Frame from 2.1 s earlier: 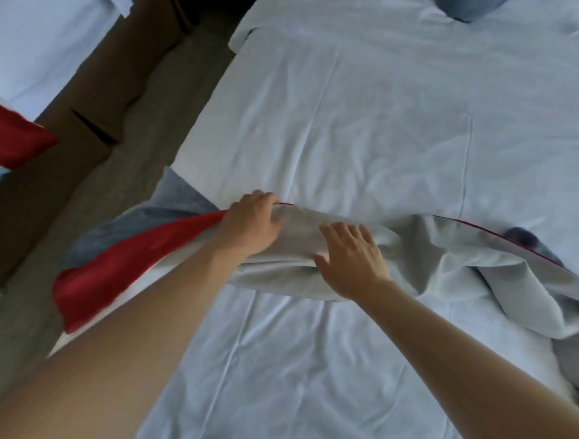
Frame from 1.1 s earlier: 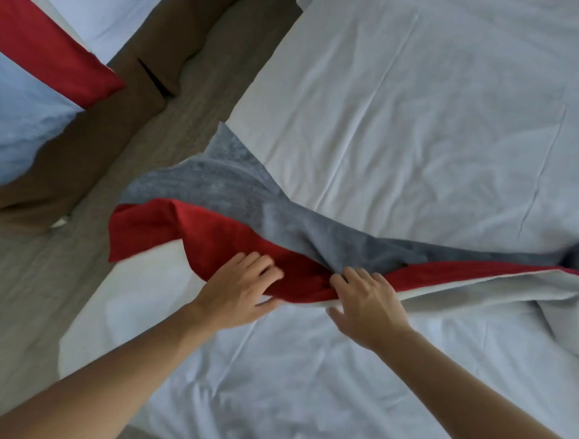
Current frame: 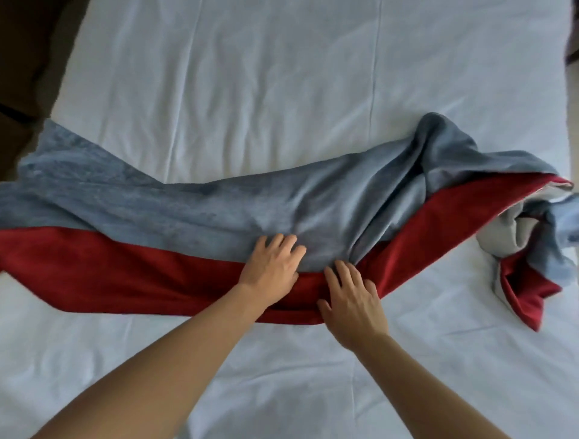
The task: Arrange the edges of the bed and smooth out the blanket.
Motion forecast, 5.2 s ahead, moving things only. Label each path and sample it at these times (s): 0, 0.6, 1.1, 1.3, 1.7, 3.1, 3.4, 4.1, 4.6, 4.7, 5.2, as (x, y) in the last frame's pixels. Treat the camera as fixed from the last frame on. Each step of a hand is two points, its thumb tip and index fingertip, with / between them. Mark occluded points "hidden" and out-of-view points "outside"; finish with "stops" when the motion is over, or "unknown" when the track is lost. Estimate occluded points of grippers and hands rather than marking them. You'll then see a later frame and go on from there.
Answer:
blue-gray bed runner with red stripe: (285, 231) (317, 237) (299, 249) (292, 250) (287, 229) (277, 229) (271, 233) (261, 220) (267, 213) (266, 210) (332, 228)
left hand: (298, 278)/(299, 255) (313, 183)/(311, 178) (265, 186)/(266, 184) (256, 209)/(256, 206) (252, 139)/(248, 145) (165, 149)/(180, 143) (153, 165)/(163, 167) (119, 101)/(125, 106) (120, 84)/(117, 78) (132, 81)/(128, 62) (419, 135)/(410, 124)
right hand: (325, 309)/(333, 278) (373, 193)/(377, 174) (298, 209)/(295, 207) (289, 212)/(289, 210) (309, 158)/(308, 158) (284, 142)/(283, 149) (276, 150)/(276, 153) (291, 107)/(289, 110) (295, 115)/(300, 113) (297, 102)/(302, 100) (496, 165)/(503, 146)

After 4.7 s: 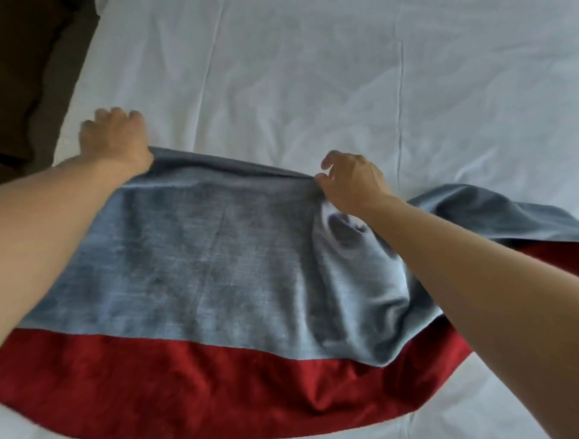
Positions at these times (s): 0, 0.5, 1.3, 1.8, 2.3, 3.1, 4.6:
blue-gray bed runner with red stripe: (289, 290) (363, 307) (516, 284) (500, 256) (525, 317) (536, 262) (518, 335)
left hand: (137, 151)/(132, 128) (457, 202)/(445, 187) outside outside outside outside outside
right hand: (323, 172)/(327, 166) (545, 236)/(550, 212) outside outside outside outside outside

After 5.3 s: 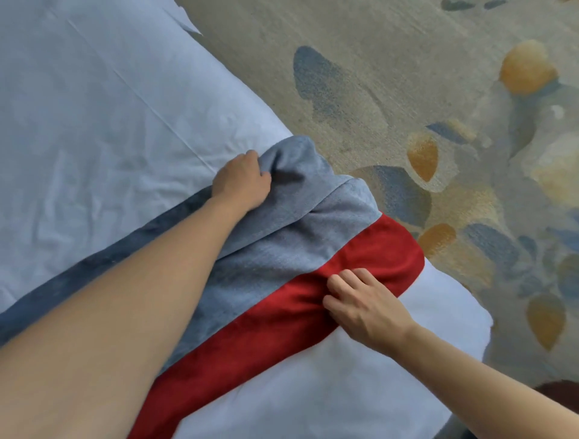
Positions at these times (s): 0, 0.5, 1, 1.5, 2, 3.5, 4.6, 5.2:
blue-gray bed runner with red stripe: (235, 285) (211, 286) (190, 308) (184, 321) (169, 335) outside outside outside
left hand: (260, 169)/(251, 164) (240, 158)/(231, 147) (192, 174)/(190, 162) (182, 163)/(183, 155) (153, 194)/(154, 187) outside outside outside
right hand: (335, 306)/(339, 306) (326, 342)/(334, 319) (273, 354)/(284, 347) (293, 385)/(298, 393) (283, 396)/(283, 396) outside outside outside

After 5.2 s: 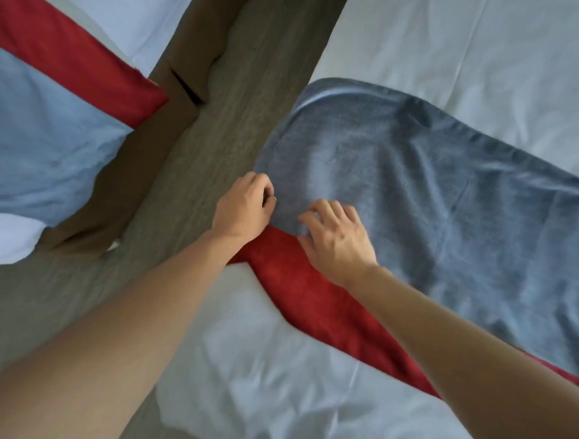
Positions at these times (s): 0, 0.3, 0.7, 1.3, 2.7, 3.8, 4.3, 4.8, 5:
blue-gray bed runner with red stripe: (425, 226) (418, 265) (406, 271) (381, 274) (578, 351) outside outside outside outside
left hand: (269, 202)/(265, 200) (223, 271)/(223, 269) (225, 275)/(225, 266) (184, 277)/(191, 272) (501, 422)/(524, 433) outside outside outside outside
right hand: (304, 237)/(307, 227) (266, 320)/(275, 313) (291, 319)/(288, 315) (290, 327)/(275, 316) outside outside outside outside outside

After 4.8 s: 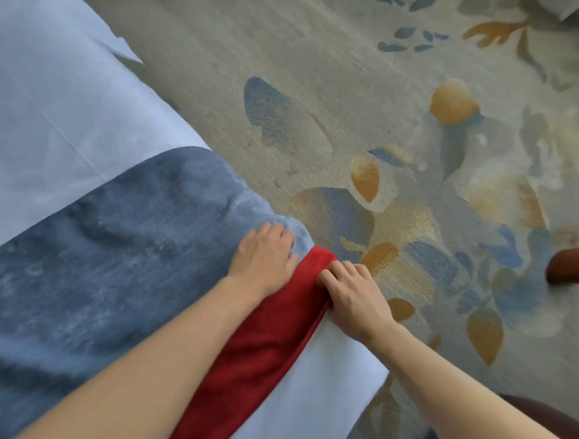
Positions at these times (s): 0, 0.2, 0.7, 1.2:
blue-gray bed runner with red stripe: (149, 290) (159, 260) (186, 258) (167, 265)
left hand: (296, 249)/(286, 244) (322, 286)/(303, 271) (321, 257)/(309, 250) (275, 225)/(268, 207)
right hand: (339, 297)/(330, 289) (345, 309)/(341, 302) (352, 275)/(337, 266) (304, 252)/(313, 239)

